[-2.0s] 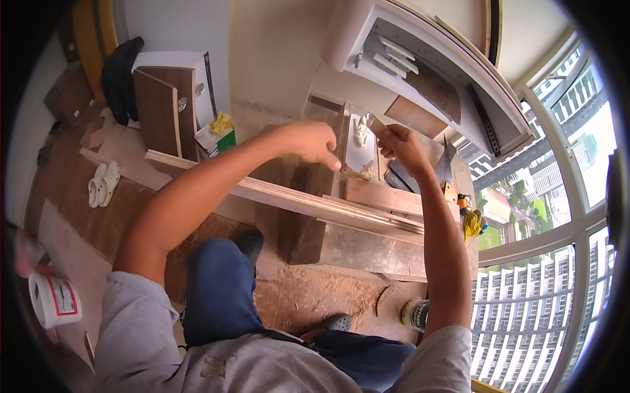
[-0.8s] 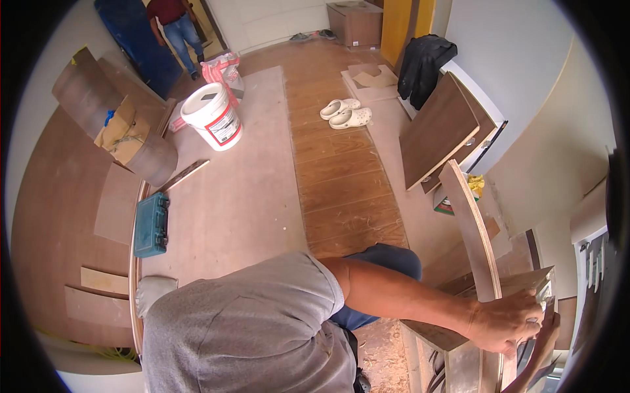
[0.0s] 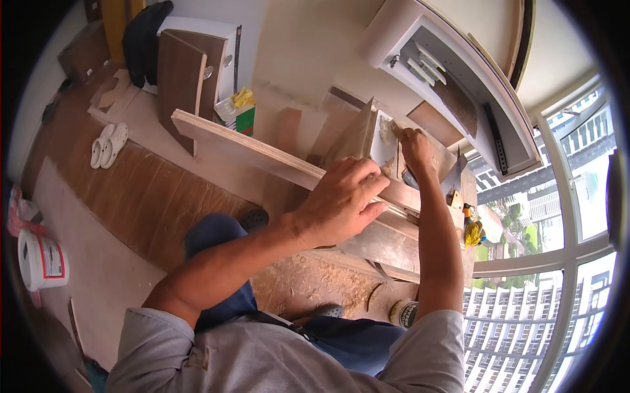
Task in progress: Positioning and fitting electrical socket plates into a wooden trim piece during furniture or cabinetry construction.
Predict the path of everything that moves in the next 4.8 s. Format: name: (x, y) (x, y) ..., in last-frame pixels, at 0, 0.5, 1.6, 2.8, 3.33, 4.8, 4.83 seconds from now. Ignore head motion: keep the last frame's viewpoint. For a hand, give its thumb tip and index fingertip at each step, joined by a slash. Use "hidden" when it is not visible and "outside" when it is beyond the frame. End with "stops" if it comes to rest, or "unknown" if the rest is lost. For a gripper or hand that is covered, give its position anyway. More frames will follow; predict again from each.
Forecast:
long plywood strip: (305, 175) (305, 175) (305, 175) (305, 175) (305, 175) (353, 189) (353, 190)
left hand: (383, 206)/(385, 183) (385, 248)/(386, 235) (254, 193)/(243, 187) (266, 208)/(250, 201) (268, 218)/(253, 212) (337, 196)/(338, 162) (339, 195)/(340, 162)
right hand: (398, 129)/(403, 132) (462, 202)/(462, 197) (431, 344)/(434, 329) (449, 342)/(462, 325) (453, 338)/(470, 321) (489, 256)/(485, 258) (489, 255)/(484, 257)

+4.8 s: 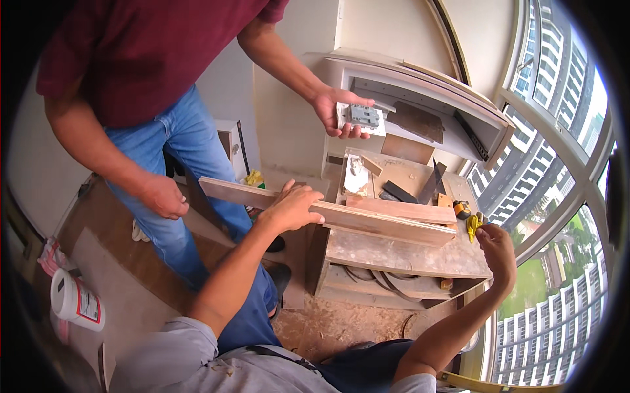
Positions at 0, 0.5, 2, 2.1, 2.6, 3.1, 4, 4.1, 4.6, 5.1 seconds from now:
long plywood strip: (333, 215) (323, 212) (331, 243) (324, 240) (320, 237) (318, 238) (323, 237) (322, 237) (319, 236) (317, 236)
white electrical socket plate: (360, 118) (360, 118) (360, 118) (360, 118) (360, 118) (305, 172) (331, 185) stops
left hand: (320, 220)/(317, 197) (317, 208)/(316, 188) (310, 250)/(312, 231) (312, 252)/(315, 230) (299, 203)/(291, 187) (297, 183)/(285, 158) (285, 209)/(288, 198) (277, 213)/(281, 202) (274, 194)/(278, 196) (277, 188)/(283, 192)
right hand: (479, 227)/(478, 233) (435, 208)/(435, 205) (443, 256)/(447, 251) (442, 253)/(446, 248) (446, 253)/(448, 252) stops

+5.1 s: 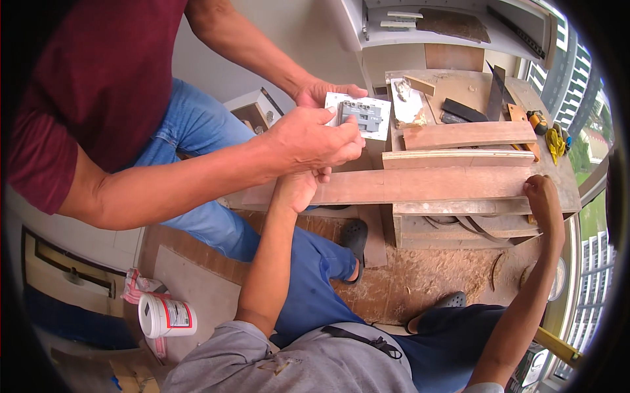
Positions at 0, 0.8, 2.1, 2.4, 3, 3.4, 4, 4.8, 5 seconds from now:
long plywood strip: (382, 186) (392, 187) (388, 189) (388, 189) (388, 189) (388, 189) (388, 189) (372, 200) (382, 198)
white electrical socket plate: (358, 115) (358, 115) (406, 178) (411, 173) (401, 170) (401, 171) (402, 177) (404, 186) (404, 186)
left hand: (315, 146)/(324, 148) (304, 140)/(319, 135) (392, 168)/(396, 173) (401, 169)/(403, 177) (400, 165)/(402, 170) (402, 165)/(404, 169) (392, 160)/(400, 164) (363, 192)/(364, 164) (362, 198)/(362, 173)
right hand: (529, 184)/(531, 184) (525, 183)/(529, 186) (449, 173)/(447, 180) (453, 173)/(450, 177) (451, 172)/(450, 175) (452, 170)/(451, 174) (454, 168)/(452, 172) (468, 157)/(460, 165) (480, 156)/(476, 156)

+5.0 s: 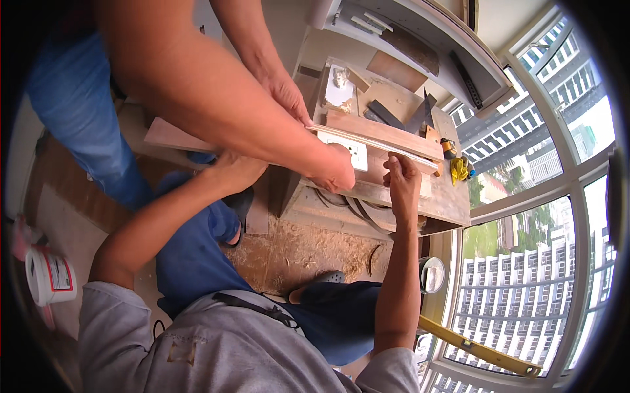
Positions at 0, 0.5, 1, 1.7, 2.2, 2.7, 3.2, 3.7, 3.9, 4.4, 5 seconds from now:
long plywood strip: (295, 163) (301, 151) (336, 164) (339, 170) (321, 168) (333, 173) (339, 171) (329, 171) (330, 172) (328, 176) (331, 178)
left hand: (270, 159)/(278, 135) (277, 155)/(287, 136) (308, 124)/(321, 119) (311, 130)/(315, 134) (270, 132)/(280, 131) (260, 153)/(268, 133) (259, 152)/(265, 131) (256, 158)/(259, 142) (256, 157)/(261, 137) (253, 162)/(260, 139) (264, 165)/(272, 139)
right hand: (393, 154)/(388, 153) (410, 156)/(414, 149) (416, 159)/(419, 155) (422, 155)/(423, 151) (421, 159)/(421, 157) (427, 164)/(428, 162) (420, 166)/(421, 163) (416, 169)/(417, 170) (413, 170)/(414, 169) (416, 168)/(417, 169) (398, 172)/(399, 167)

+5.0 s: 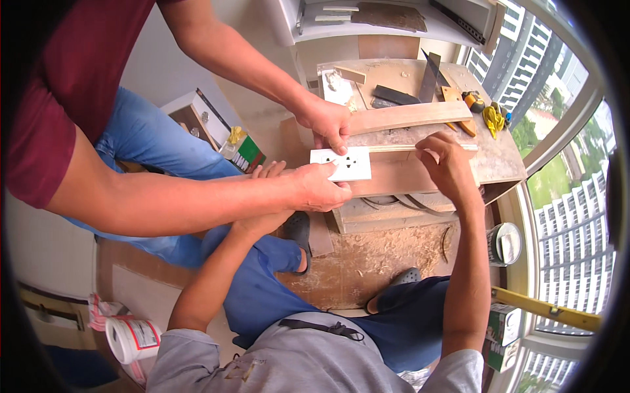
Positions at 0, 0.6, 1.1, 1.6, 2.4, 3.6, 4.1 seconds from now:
left hand: (294, 194)/(291, 167) (309, 163)/(312, 154) (325, 171)/(331, 175) (321, 174)/(328, 177) (304, 137)/(310, 136) (333, 160)/(330, 162) (315, 146)/(311, 147)
right hand: (422, 150)/(422, 145) (415, 150)/(412, 145) stops

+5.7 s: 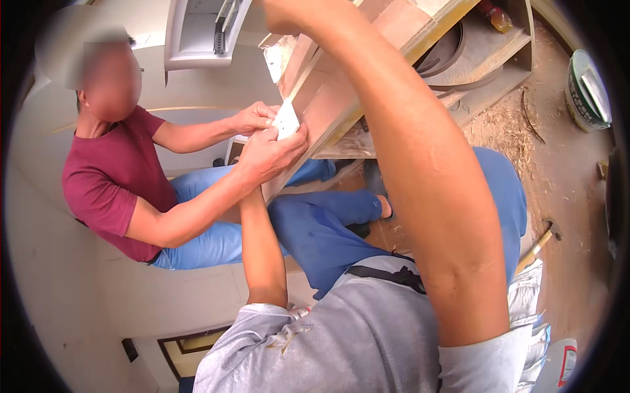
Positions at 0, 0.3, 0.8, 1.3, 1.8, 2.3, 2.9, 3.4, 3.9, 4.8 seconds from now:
white electrical socket plate: (285, 120) (280, 127) (298, 124) (311, 111) (310, 107) (309, 106) (310, 109) (309, 108) (302, 111) (302, 110)
left hand: (289, 139)/(294, 133) (284, 145)/(290, 138) (290, 139)/(298, 131) (283, 118)/(286, 117) (285, 115)/(290, 110) (283, 115)/(287, 113) (284, 117)/(286, 116) (284, 117)/(286, 115) (284, 122)/(293, 109) (281, 119)/(296, 115)
right hand: (285, 22)/(283, 17) (286, 37)/(285, 36) (312, 35)/(312, 35) (319, 34)/(328, 30) (319, 47)/(327, 62) (328, 63)/(326, 82) (344, 26)/(330, 20) (356, 22)/(343, 21) (345, 22)/(328, 16) (357, 35)/(355, 33)

